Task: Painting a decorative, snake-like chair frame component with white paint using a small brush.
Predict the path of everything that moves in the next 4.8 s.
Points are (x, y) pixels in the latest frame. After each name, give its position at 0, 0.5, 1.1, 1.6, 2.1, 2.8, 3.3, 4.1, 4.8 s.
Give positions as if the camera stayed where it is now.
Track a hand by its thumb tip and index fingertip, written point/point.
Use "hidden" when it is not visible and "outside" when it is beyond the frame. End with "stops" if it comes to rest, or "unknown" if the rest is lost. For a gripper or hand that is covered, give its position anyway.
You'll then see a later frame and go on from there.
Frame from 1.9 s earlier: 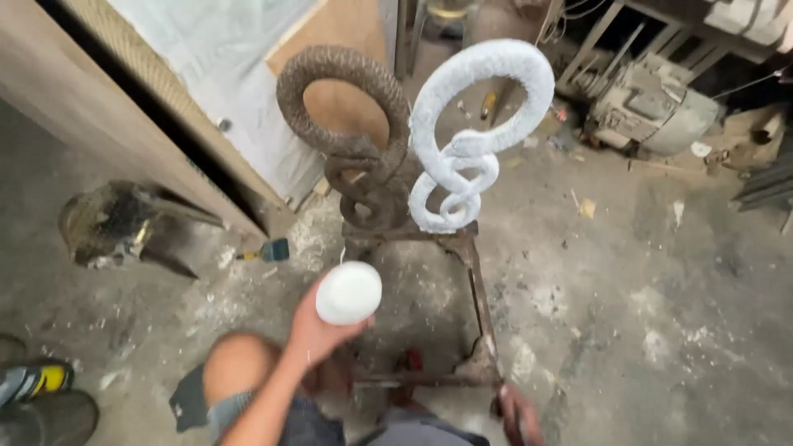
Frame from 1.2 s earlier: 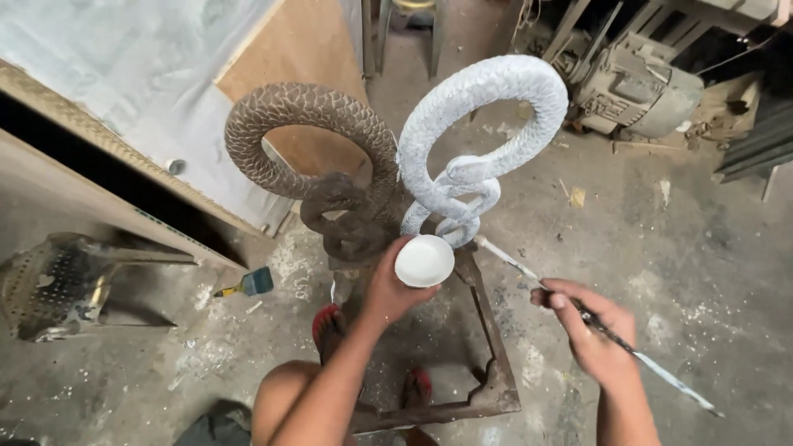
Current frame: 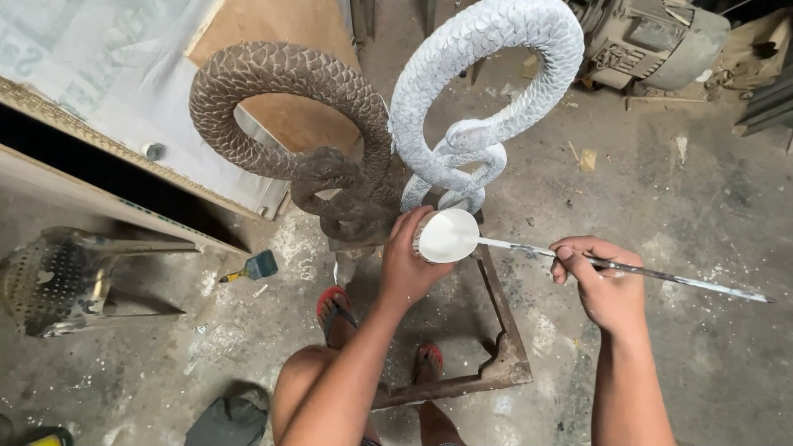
paper cup of white paint: (446, 235) (434, 227) (405, 228) (408, 227) (413, 231) (405, 238) (401, 235) (406, 236) (413, 238)
long thin paintbrush: (613, 266) (600, 257) (538, 223) (527, 223) (518, 233) (495, 243) (496, 237) (471, 228) (485, 229)
left hand: (454, 262)/(432, 209) (450, 258)/(418, 207) (431, 254)/(392, 209) (432, 256)/(394, 208) (434, 259)/(399, 208) (428, 265)/(392, 215) (426, 264)/(388, 212) (428, 263)/(393, 213) (434, 264)/(400, 211)
right hand: (557, 251)/(549, 250) (569, 238)/(559, 240) (525, 204)/(521, 190) (515, 200)/(509, 188) (512, 216)/(506, 202) (490, 221)/(487, 206) (492, 219)/(488, 204) (474, 218)/(465, 205) (483, 213)/(471, 203)

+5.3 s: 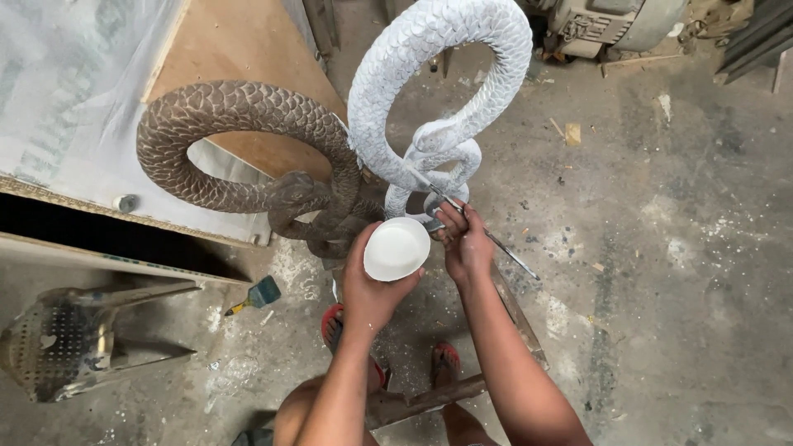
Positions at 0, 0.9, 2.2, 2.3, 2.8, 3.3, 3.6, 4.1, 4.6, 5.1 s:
paper cup of white paint: (396, 250) (400, 248) (391, 244) (392, 244) (417, 252) (395, 231) (396, 233) (381, 237) (373, 237) (370, 236)
long thin paintbrush: (472, 222) (480, 228) (505, 242) (586, 271) (573, 277) (568, 258) (495, 251) (454, 248) (437, 238) (438, 240)
left hand: (420, 273)/(380, 225) (422, 270)/(381, 222) (409, 267)/(368, 220) (408, 267)/(369, 219) (425, 275)/(396, 221) (421, 259)/(374, 214) (422, 259)/(374, 213) (413, 257)/(362, 215) (405, 258)/(352, 215) (401, 259)/(348, 216)
right hand: (466, 208)/(453, 199) (470, 216)/(465, 202) (480, 231)/(478, 219) (510, 254)/(518, 247) (485, 259)/(478, 259) (538, 253)/(528, 233) (473, 229)/(458, 216) (430, 221)/(423, 205) (415, 218)/(413, 199) (416, 224)/(411, 207)

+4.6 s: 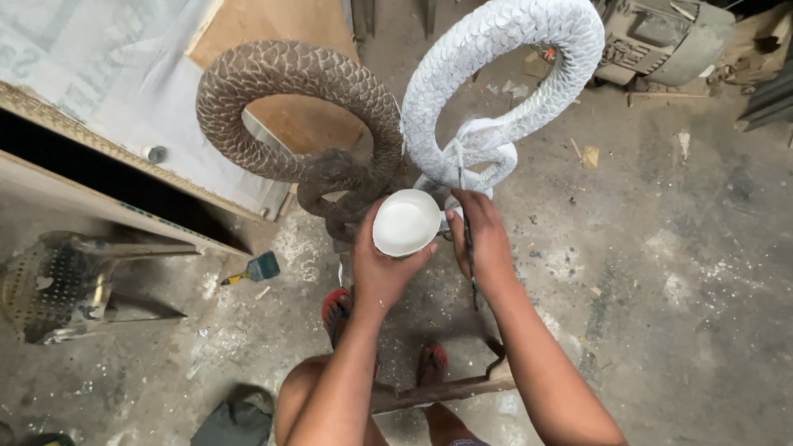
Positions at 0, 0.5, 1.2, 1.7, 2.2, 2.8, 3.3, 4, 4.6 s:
paper cup of white paint: (406, 223) (404, 222) (410, 227) (413, 226) (435, 242) (427, 230) (411, 229) (415, 231) (415, 235)
long thin paintbrush: (468, 234) (468, 236) (499, 248) (528, 247) (543, 271) (589, 250) (580, 211) (548, 201) (543, 204)
left hand: (436, 249)/(388, 199) (432, 249)/(384, 199) (438, 256)/(392, 203) (438, 257)/(394, 205) (441, 266)/(418, 208) (436, 256)/(408, 203) (430, 256)/(392, 203) (430, 262)/(395, 206) (430, 265)/(395, 208)
right hand: (450, 211)/(450, 192) (449, 217)/(445, 200) (488, 223)/(481, 205) (509, 229)/(501, 210) (471, 253)/(464, 253) (554, 231)/(541, 237) (549, 179)/(540, 173) (517, 162)/(510, 158) (505, 168)/(499, 161)

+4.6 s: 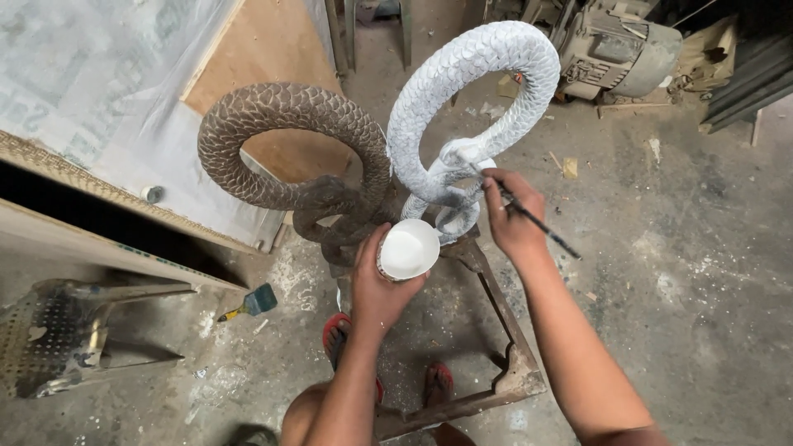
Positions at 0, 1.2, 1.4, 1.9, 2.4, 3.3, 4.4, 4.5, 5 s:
long thin paintbrush: (524, 212) (465, 231) (484, 227) (507, 224) (477, 248) (479, 247) (508, 245) (514, 240) (509, 254)
left hand: (425, 278)/(387, 226) (422, 273)/(386, 223) (423, 275)/(385, 224) (425, 276)/(388, 224) (429, 274)/(393, 223) (430, 272)/(397, 221) (434, 275)/(400, 225) stops
right hand: (486, 182)/(480, 175) (452, 208)/(448, 196) (461, 196)/(455, 185) (476, 195)/(467, 187) (463, 214)/(457, 204) (469, 220)/(460, 206) (493, 214)/(483, 201) (494, 212)/(488, 199) (491, 230)/(483, 217)

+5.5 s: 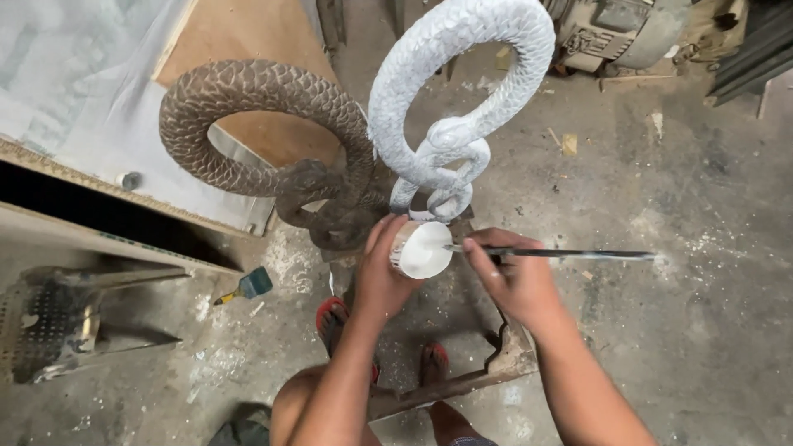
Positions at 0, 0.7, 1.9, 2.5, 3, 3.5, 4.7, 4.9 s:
paper cup of white paint: (421, 249) (404, 235) (408, 240) (411, 242) (414, 241) (417, 242) (426, 243) (433, 248)
long thin paintbrush: (545, 253) (537, 221) (491, 223) (510, 217) (516, 214) (524, 214) (600, 247) (561, 270)
left hand: (428, 271)/(406, 218) (421, 258)/(384, 208) (425, 267)/(391, 211) (427, 267)/(394, 212) (429, 269)/(398, 215) (433, 269)/(403, 213) (438, 266)/(411, 214) (439, 270)/(417, 217)
right hand: (463, 241)/(459, 246) (535, 210)/(522, 214) (490, 211)/(483, 202) (506, 202)/(500, 191) (515, 200)/(508, 193) (517, 192)/(509, 182) (536, 238)/(536, 239) (482, 256)/(475, 253)

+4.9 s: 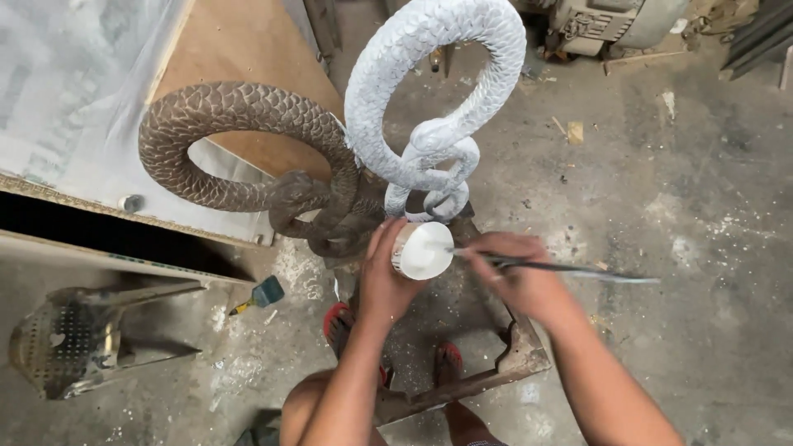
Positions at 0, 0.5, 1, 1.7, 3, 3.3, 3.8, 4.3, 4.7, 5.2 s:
paper cup of white paint: (423, 250) (418, 237) (398, 235) (401, 236) (399, 241) (398, 241) (395, 243) (397, 254) (398, 258) (417, 261)
long thin paintbrush: (549, 266) (583, 241) (571, 186) (529, 186) (535, 192) (527, 190) (528, 187) (542, 180) (536, 164) (610, 253)
left hand: (430, 272)/(404, 220) (436, 269)/(400, 216) (431, 260)/(390, 212) (430, 265)/(393, 215) (426, 264)/(392, 220) (424, 265)/(391, 220) (421, 266)/(390, 222) (423, 278)/(391, 235) (425, 283)/(395, 241) (429, 282)/(409, 231)
right hand: (469, 257)/(462, 254) (540, 228)/(532, 234) (563, 170)/(556, 169) (527, 177)/(521, 170) (526, 172)/(518, 166) (528, 178)/(519, 171) (528, 174)/(521, 168) (534, 163)/(523, 160) (531, 151)/(522, 143) (556, 231)/(551, 231)

